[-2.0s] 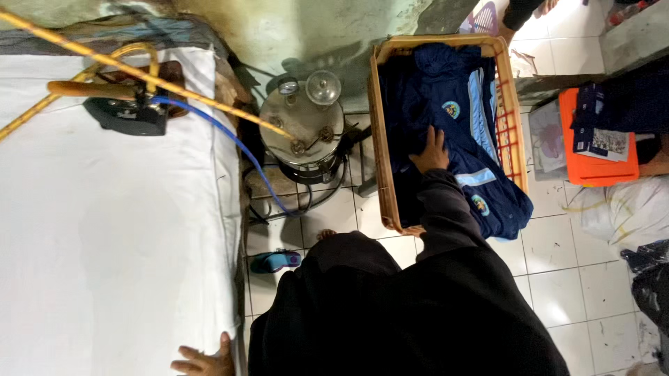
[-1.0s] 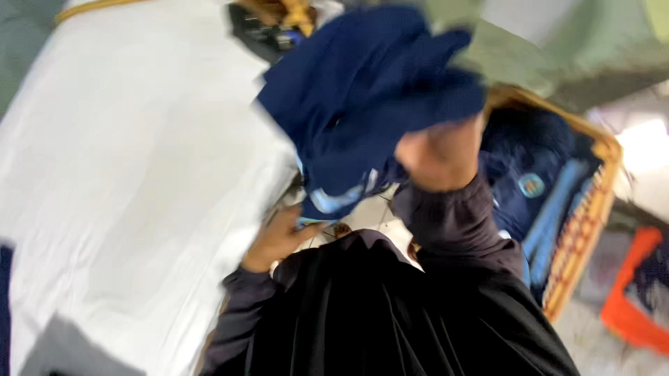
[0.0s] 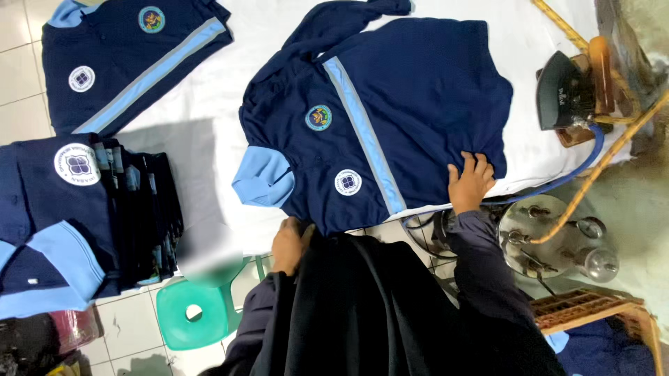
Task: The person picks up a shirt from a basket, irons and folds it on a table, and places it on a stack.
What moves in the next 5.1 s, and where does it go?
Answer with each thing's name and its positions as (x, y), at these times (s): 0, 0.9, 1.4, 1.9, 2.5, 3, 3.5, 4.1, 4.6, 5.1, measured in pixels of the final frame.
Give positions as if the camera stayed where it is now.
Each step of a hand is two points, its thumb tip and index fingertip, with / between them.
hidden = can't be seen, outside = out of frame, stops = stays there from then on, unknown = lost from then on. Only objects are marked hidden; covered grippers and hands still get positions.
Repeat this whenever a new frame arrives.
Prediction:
navy long-sleeved polo shirt with light blue collar: (376, 125) (357, 153) (338, 189) (373, 110) (360, 122) (356, 131) (353, 136) (364, 122) (364, 121) (361, 133)
left hand: (314, 227)/(300, 226) (284, 254)/(286, 245) (189, 244)/(200, 232) (278, 116)/(262, 124) (292, 196)/(286, 199) (242, 186)/(221, 185) (164, 151)/(153, 145) (307, 100)/(282, 84) (299, 98)/(279, 79) (288, 153)/(275, 158)
right hand: (451, 164)/(463, 154) (292, 87)/(263, 62) (423, 132)/(418, 129) (494, 82)/(506, 75) (487, 188)/(501, 181) (505, 199)/(507, 198) (490, 53)/(498, 54) outside (430, 89)/(432, 66) (434, 119)/(439, 94)

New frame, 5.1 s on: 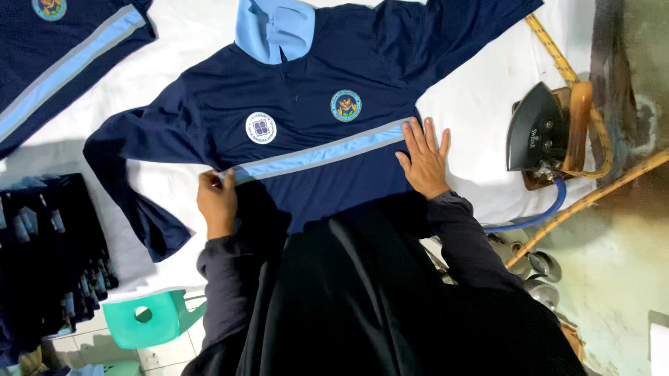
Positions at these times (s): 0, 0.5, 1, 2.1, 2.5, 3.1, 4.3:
navy long-sleeved polo shirt with light blue collar: (317, 151) (310, 154) (314, 150) (310, 150) (307, 150) (305, 160) (300, 162)
steam iron with wooden handle: (544, 131) (544, 131) (544, 131) (541, 133) (466, 146) (348, 158) (332, 157)
left hand: (232, 172)/(217, 176) (209, 174)/(185, 171) (214, 170)/(214, 166) (346, 175)/(346, 145) (202, 184)/(198, 188) (205, 178)/(189, 175) (202, 182)/(191, 175)
right hand: (395, 152)/(403, 123) (395, 154)/(403, 125) (396, 153)/(404, 124) (554, 132)/(578, 113) (471, 153)/(479, 111) (360, 163)/(351, 146) (338, 159)/(336, 153)

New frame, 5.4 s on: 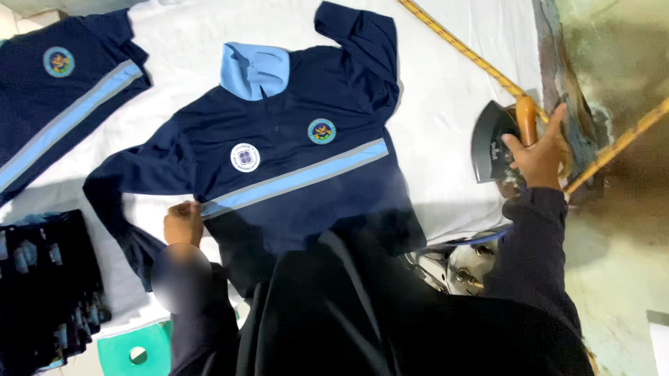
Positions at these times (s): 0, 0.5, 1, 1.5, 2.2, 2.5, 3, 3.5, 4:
navy long-sleeved polo shirt with light blue collar: (296, 175) (301, 182) (303, 218) (300, 207) (324, 217) (316, 217) (305, 217) (295, 222) (303, 222)
left hand: (196, 203)/(191, 207) (204, 219)/(192, 218) (229, 273)/(226, 277) (257, 147)/(259, 125) (293, 140)/(302, 130) (288, 161)/(293, 146) (255, 168)/(258, 170) (242, 148)/(246, 157) (253, 156)/(250, 154)
right hand: (507, 136)/(565, 105) (395, 173)/(406, 176) (373, 179)/(380, 179) (304, 155)/(304, 144) (335, 198)/(347, 179) (308, 160)/(306, 152) (284, 177)/(303, 178) (286, 193)/(280, 201) (282, 159)/(283, 141)

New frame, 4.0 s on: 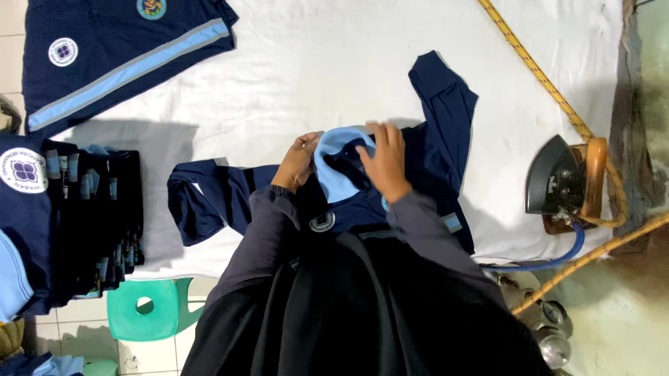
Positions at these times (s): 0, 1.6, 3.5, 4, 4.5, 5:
navy long-sleeved polo shirt with light blue collar: (355, 212) (351, 201) hidden (398, 121) (364, 128) (366, 120)
left hand: (320, 138)/(316, 136) (267, 172)/(260, 167) unknown
right hand: (357, 147)/(366, 129) (426, 137)/(433, 131) unknown

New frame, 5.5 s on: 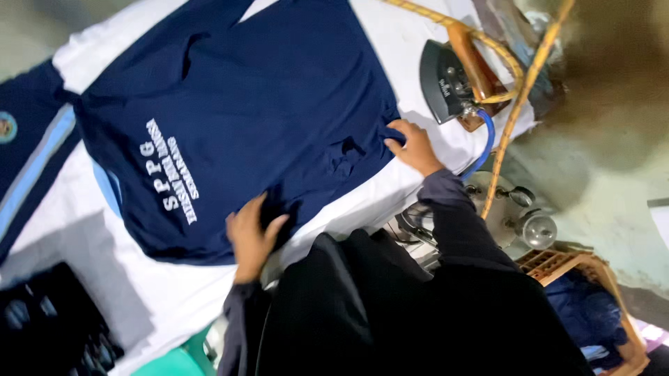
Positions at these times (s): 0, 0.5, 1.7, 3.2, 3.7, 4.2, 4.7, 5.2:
navy long-sleeved polo shirt with light blue collar: (246, 136) (248, 143) (261, 133) (229, 128) (217, 125) (238, 129) (237, 116) (254, 130)
left hand: (283, 220)/(266, 201) (222, 359)/(238, 350) (167, 327)/(168, 332) (98, 215)/(102, 212) (104, 209)/(58, 199) (82, 112)/(72, 104) (79, 84)/(78, 89) (95, 93)/(87, 104)
right hand: (387, 142)/(389, 125) (412, 155)/(417, 148) (367, 146)/(374, 114) (325, 130)/(327, 105) (321, 130)/(324, 106) (273, 28)/(276, 28) outside outside

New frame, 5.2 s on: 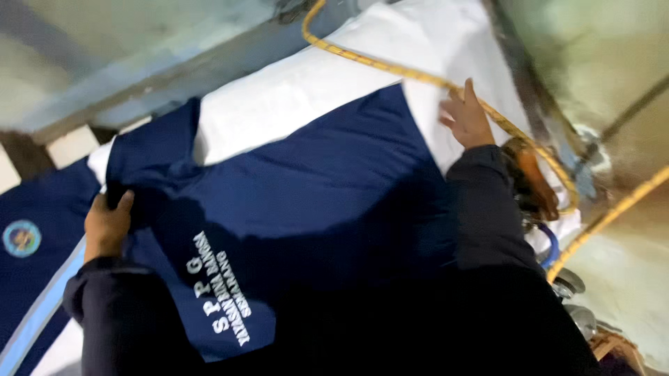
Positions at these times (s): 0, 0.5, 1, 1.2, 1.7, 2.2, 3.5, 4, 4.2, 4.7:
navy long-sleeved polo shirt with light blue collar: (298, 219) (292, 213) (287, 212) (283, 200) (280, 189) (292, 197) (301, 232) (307, 240) stops
left hand: (130, 191)/(117, 199) (128, 178)/(111, 189) (134, 171)/(119, 184) (110, 164)/(93, 172) (137, 168)/(129, 166) (206, 162)/(179, 139) (340, 329)/(312, 306) (337, 327)/(309, 304) (336, 323)/(305, 300) (317, 325)/(290, 306)
right hand: (442, 108)/(449, 91) (393, 104)/(398, 102) (386, 90)/(389, 89) (386, 55)/(389, 58) (375, 60)/(383, 58) (364, 95)/(368, 67) (468, 239)/(478, 237) (394, 201)/(397, 176) (413, 167)/(416, 142) (419, 223)/(433, 198)

